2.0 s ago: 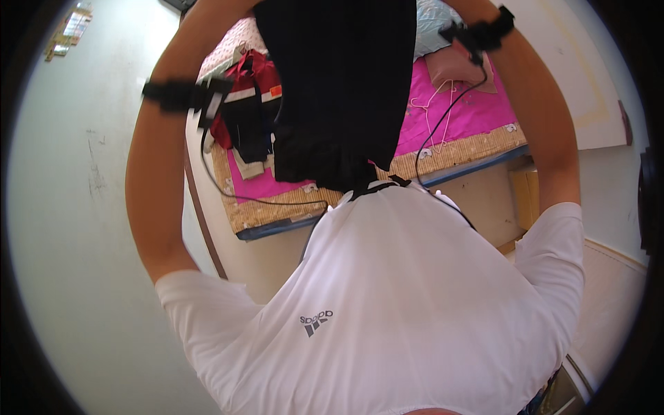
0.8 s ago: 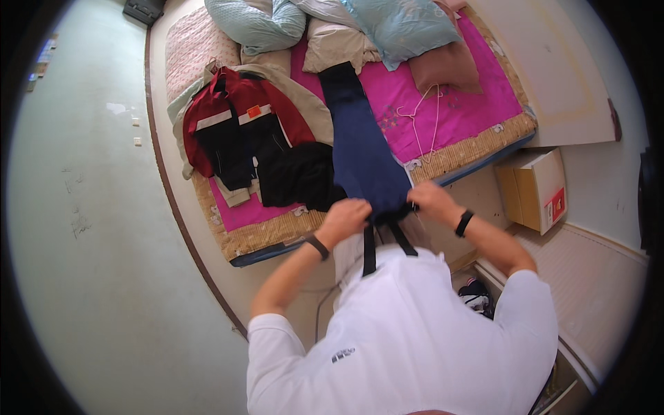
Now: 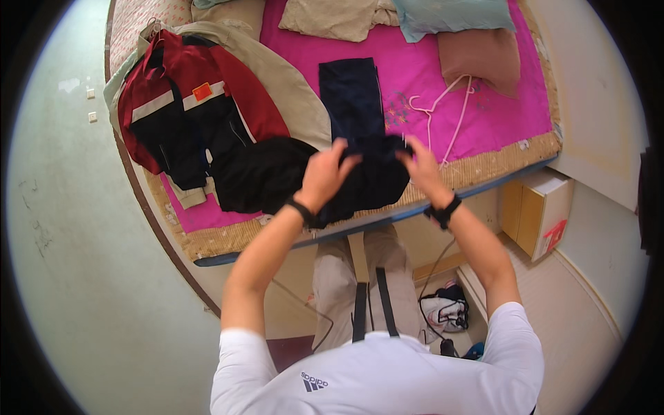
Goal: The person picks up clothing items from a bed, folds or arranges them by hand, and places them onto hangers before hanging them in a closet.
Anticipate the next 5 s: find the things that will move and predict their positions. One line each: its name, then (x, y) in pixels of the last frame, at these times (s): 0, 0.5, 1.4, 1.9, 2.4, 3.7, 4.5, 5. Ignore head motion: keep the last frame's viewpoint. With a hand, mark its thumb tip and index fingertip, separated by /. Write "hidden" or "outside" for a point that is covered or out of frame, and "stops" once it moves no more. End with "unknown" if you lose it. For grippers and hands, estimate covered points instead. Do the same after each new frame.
navy blue pants: (363, 140) (353, 124) (361, 94) (385, 72) (378, 118) stops
black pants: (265, 176) (265, 176) (265, 176) (265, 176) (265, 176) (286, 204) (298, 299) (314, 306)
left hand: (357, 157)/(345, 144) (321, 178)/(313, 178) (328, 93)/(331, 96) (352, 75)/(357, 68) (329, 250)/(334, 251) (254, 207)/(239, 197) (273, 342)/(276, 336) (294, 338)/(292, 326)
right hand: (398, 152)/(397, 137) (390, 157)/(397, 157) (411, 98)/(404, 105) (452, 84)/(442, 88) (377, 243)/(382, 246) (290, 178)/(275, 169) (379, 347)/(371, 329) (374, 360)/(374, 343)

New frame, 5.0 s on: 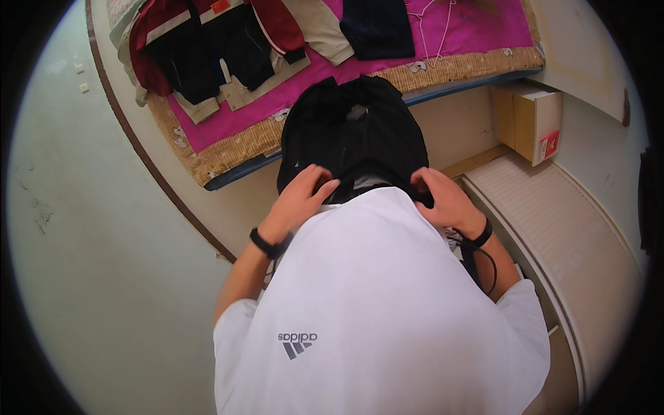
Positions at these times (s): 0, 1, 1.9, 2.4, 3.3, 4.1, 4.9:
black pants: (353, 140) (365, 144) (414, 136) (431, 169) (367, 149) (378, 164) (327, 179)
left hand: (334, 183)/(328, 179) (313, 114)/(317, 117) (386, 167)/(402, 148) (348, 170)/(394, 162) (400, 190)/(415, 170) (311, 168)/(307, 157) (298, 204)/(295, 192)
right hand: (418, 203)/(415, 181) (388, 172)/(366, 160) (410, 155)/(405, 141) (382, 143)/(369, 136) (398, 164)/(387, 155) (438, 179)/(423, 173) (428, 196)/(391, 183)

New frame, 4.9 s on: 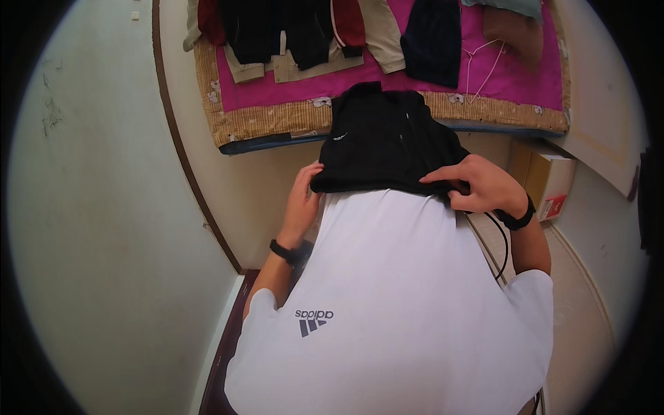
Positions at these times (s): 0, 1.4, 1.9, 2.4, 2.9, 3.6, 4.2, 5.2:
black pants: (386, 143) (387, 131) (383, 138) (381, 132) (391, 136) (399, 130) (472, 40) hidden
left hand: (322, 181)/(323, 169) (343, 133)/(344, 129) (332, 180)/(328, 146) (290, 137)/(294, 123) (279, 152)/(286, 133) (261, 151)/(285, 115) unknown
right hand: (457, 197)/(426, 178) (456, 193)/(426, 177) (467, 192)/(439, 172) (451, 169)/(455, 144) (490, 177)/(480, 158) (501, 158)/(499, 146) unknown

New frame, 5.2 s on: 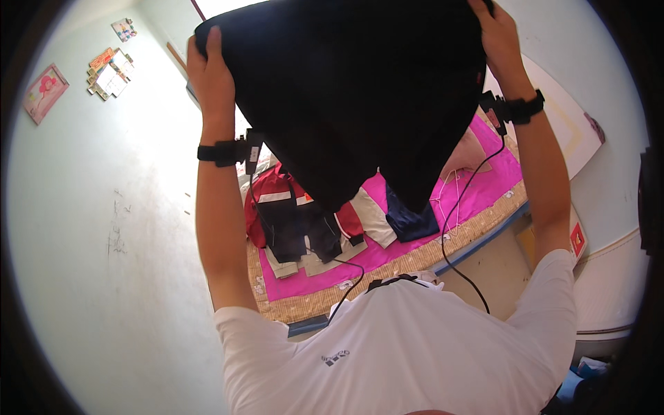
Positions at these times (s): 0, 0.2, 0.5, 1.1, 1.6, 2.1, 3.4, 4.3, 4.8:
black pants: (348, 88) (364, 156) (368, 199) (323, 158) (316, 162) (329, 118) (391, 272) (340, 154) (355, 161)
left hand: (215, 32)/(217, 32) (197, 100)/(192, 102) (308, 87)/(311, 87) (319, 128)/(317, 123) (285, 154)/(286, 143) (254, 97)/(266, 98) (363, 292)/(363, 288) (292, 58)/(301, 55) unknown
right hand: outside/(471, 1) (553, 92)/(548, 72) (475, 65)/(462, 52) (336, 37)/(352, 35) (340, 55)/(358, 64) outside/(350, 8) (418, 279)/(413, 268) (364, 56)/(355, 52) unknown

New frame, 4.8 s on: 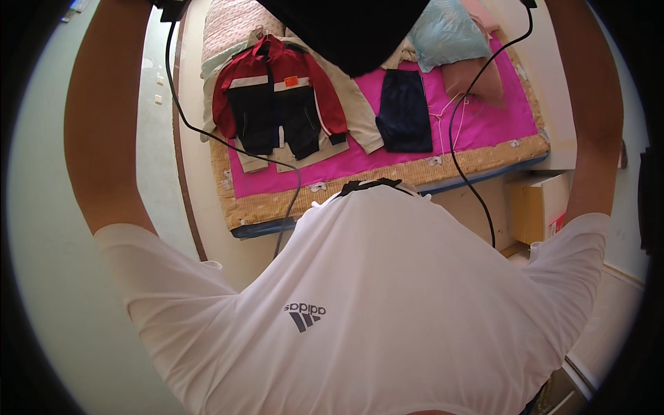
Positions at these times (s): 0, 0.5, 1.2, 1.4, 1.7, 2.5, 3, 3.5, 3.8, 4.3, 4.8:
black pants: (355, 51) (371, 61) outside (384, 72) (380, 118) (378, 97) (377, 104) (378, 119) (384, 130) stops

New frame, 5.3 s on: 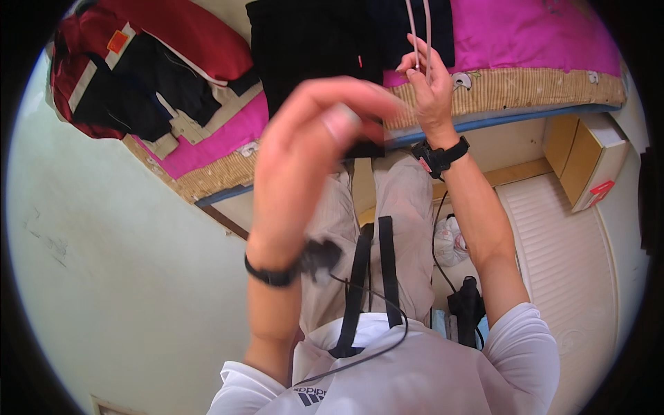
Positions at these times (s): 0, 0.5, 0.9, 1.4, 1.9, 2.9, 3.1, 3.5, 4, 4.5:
black pants: (311, 57) (311, 57) (308, 55) (284, 53) hidden hidden outside outside outside (194, 404)
pink plastic hanger: (419, 26) outside outside outside (154, 396) outside outside (160, 390) hidden outside
left hand: (343, 113)/(367, 93) (270, 83)/(263, 90) (295, 81)/(295, 79) (296, 103)/(311, 94) (205, 339)/(201, 312) (126, 409)/(121, 401) (105, 378)/(72, 344) (111, 300)/(90, 281) (93, 361)/(75, 340) (84, 327)/(88, 284)
right hand: (410, 66)/(415, 39) (422, 49)/(418, 27) (417, 52)/(412, 26) (431, 81)/(429, 55) (383, 260)/(353, 233) (311, 378)/(294, 357) (309, 388)/(291, 379) (313, 388)/(265, 358) outside outside

